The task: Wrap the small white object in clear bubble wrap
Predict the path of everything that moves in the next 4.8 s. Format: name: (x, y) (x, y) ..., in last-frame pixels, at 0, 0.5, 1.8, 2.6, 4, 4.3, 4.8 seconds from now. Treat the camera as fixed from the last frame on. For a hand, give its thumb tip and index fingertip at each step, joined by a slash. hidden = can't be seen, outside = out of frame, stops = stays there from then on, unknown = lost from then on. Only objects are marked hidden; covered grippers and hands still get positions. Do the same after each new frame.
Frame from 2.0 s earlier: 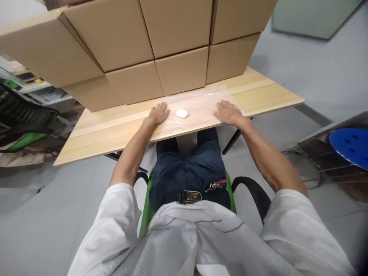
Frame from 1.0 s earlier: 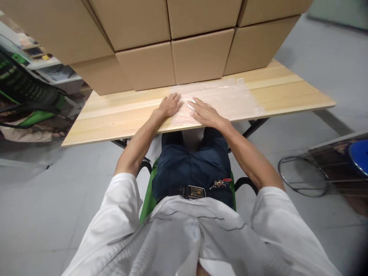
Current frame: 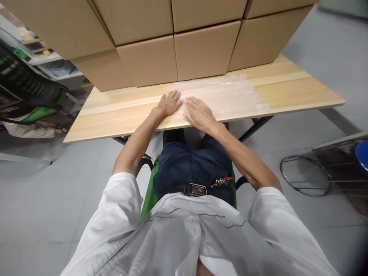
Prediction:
left hand: (182, 101)/(180, 93) (180, 101)/(179, 93) (178, 126)/(181, 114) (178, 127)/(182, 116) (180, 122)/(182, 119) (178, 119)/(179, 120) (184, 98)/(184, 91)
right hand: (181, 117)/(179, 102) (176, 133)/(168, 121) (185, 130)/(178, 118) (234, 123)/(233, 106) (230, 105)/(232, 96) (235, 106)/(237, 101) (205, 98)/(206, 91)

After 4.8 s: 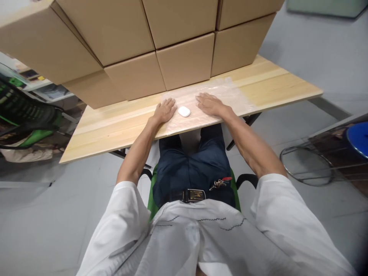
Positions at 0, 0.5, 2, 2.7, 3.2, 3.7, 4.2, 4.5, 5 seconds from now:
small white rounded case: (184, 111) (184, 111) (194, 107) (190, 113) (187, 114) (188, 115) (191, 115) (197, 116) (200, 115)
clear bubble wrap sheet: (204, 106) (204, 106) (196, 103) (197, 102) (196, 102) (197, 102) (201, 100) (207, 98) (208, 98)
left hand: (175, 105)/(174, 99) (174, 109)/(173, 102) (174, 123)/(172, 121) (174, 123)/(174, 120) (173, 122)/(173, 119) (178, 124)/(177, 115) (179, 117)/(182, 116) (188, 107)/(187, 104) (190, 126)/(194, 121)
right hand: (195, 104)/(195, 96) (213, 101)/(217, 96) (196, 111)/(189, 104) (189, 117)/(185, 109) (185, 117)/(186, 107) (194, 136)/(184, 124) (198, 122)/(192, 119) (204, 115)/(198, 116) (204, 112)/(201, 118)

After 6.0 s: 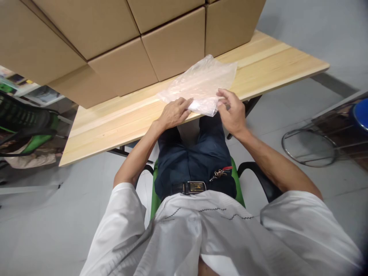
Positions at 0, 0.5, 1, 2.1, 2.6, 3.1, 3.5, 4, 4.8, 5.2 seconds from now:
small white rounded case: (193, 105) (192, 105) (189, 111) (190, 113) (190, 109) (192, 106) (192, 105) (193, 105) (189, 105) (190, 109)
clear bubble wrap sheet: (201, 86) (200, 84) (196, 88) (186, 93) (186, 90) (188, 90) (188, 90) (188, 91) (186, 91) (182, 96)
left hand: (190, 110)/(192, 100) (191, 111)/(192, 100) (193, 122)/(191, 106) (192, 119)/(189, 114) (188, 113)/(185, 115) (189, 108)/(182, 112) (187, 105)/(187, 106) (186, 105)/(187, 103) (180, 106)/(182, 104) (169, 113)/(169, 111)
right hand: (216, 100)/(212, 88) (194, 112)/(187, 102) (194, 119)/(188, 109) (196, 117)/(187, 110) (193, 113)/(189, 108) (197, 102)/(194, 99) (200, 96)/(199, 95) (203, 94)/(203, 96) (189, 110)/(180, 105) (192, 113)/(182, 107)

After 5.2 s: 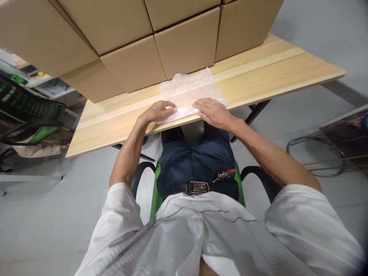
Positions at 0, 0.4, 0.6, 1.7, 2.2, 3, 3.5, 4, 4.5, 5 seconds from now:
small white rounded case: (197, 109) (197, 109) (197, 109) (203, 104) (203, 99) stops
clear bubble wrap sheet: (190, 96) (189, 96) (190, 94) (192, 92) (193, 88) (191, 92) stops
left hand: (175, 112)/(175, 110) (170, 109)/(167, 102) (188, 118)/(187, 107) (199, 109)/(199, 107) (194, 101)/(189, 104) (176, 106)/(171, 107) (169, 108)/(168, 107) (160, 107)/(164, 104) (201, 108)/(207, 101) (201, 107)/(206, 102)
right hand: (199, 113)/(189, 107) (199, 113)/(189, 107) (199, 113)/(190, 106) (202, 109)/(195, 103) (212, 99)/(209, 100) (213, 94)/(209, 95) (211, 94)/(210, 95) (211, 95)/(210, 97) (213, 96)/(212, 96) (221, 86)/(220, 86)

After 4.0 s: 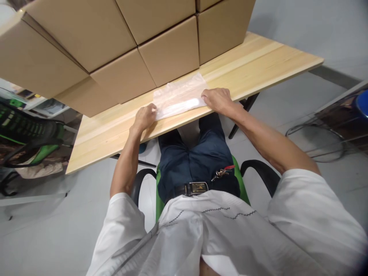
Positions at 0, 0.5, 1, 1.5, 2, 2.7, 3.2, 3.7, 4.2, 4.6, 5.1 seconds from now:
left hand: (153, 115)/(157, 110) (192, 111)/(196, 103) (192, 109)/(196, 104) (192, 110)/(196, 105) (191, 110)/(194, 105) (186, 101)/(185, 104) (186, 100)/(183, 101) (184, 100)/(183, 102) (170, 103)/(169, 104) (151, 104)/(150, 100) (186, 106)/(190, 102)
right hand: (200, 97)/(199, 98) (202, 97)/(201, 98) (208, 87)/(208, 87) (194, 111)/(186, 101) (194, 110)/(186, 102) (197, 99)/(198, 102) (205, 98)/(203, 96) (193, 111)/(184, 107) (192, 108)/(186, 109) (191, 109)/(184, 108) (190, 106)/(189, 105)

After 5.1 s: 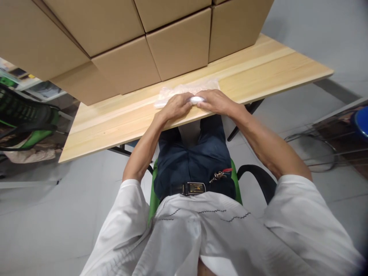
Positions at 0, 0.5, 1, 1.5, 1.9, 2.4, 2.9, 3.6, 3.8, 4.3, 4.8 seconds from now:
small white rounded case: (196, 100) (198, 97) (199, 97) (200, 96) (198, 96) (197, 96) (196, 97) (193, 98) (192, 104) (191, 114) (187, 91)
clear bubble wrap sheet: (189, 94) (192, 94) (192, 95) (190, 95) (189, 94) (191, 96) (190, 97) (188, 98) (187, 103) (185, 115) (184, 92)
left hand: (191, 104)/(195, 101) (189, 92)/(190, 98) (194, 88)/(191, 88) (197, 102)/(199, 96) (196, 100)/(197, 95) (193, 90)/(188, 97) (184, 91)/(184, 89) (186, 101)/(189, 91) (186, 108)/(188, 99) (189, 122)/(186, 108) (180, 96)/(181, 101)
right hand: (195, 105)/(194, 103) (204, 96)/(200, 96) (206, 93)/(206, 94) (201, 97)/(197, 90) (196, 101)/(195, 94) (194, 92)/(198, 98) (196, 93)/(198, 95) (199, 101)/(196, 94) (197, 110)/(195, 99) (200, 118)/(194, 110) (193, 95)/(189, 85)

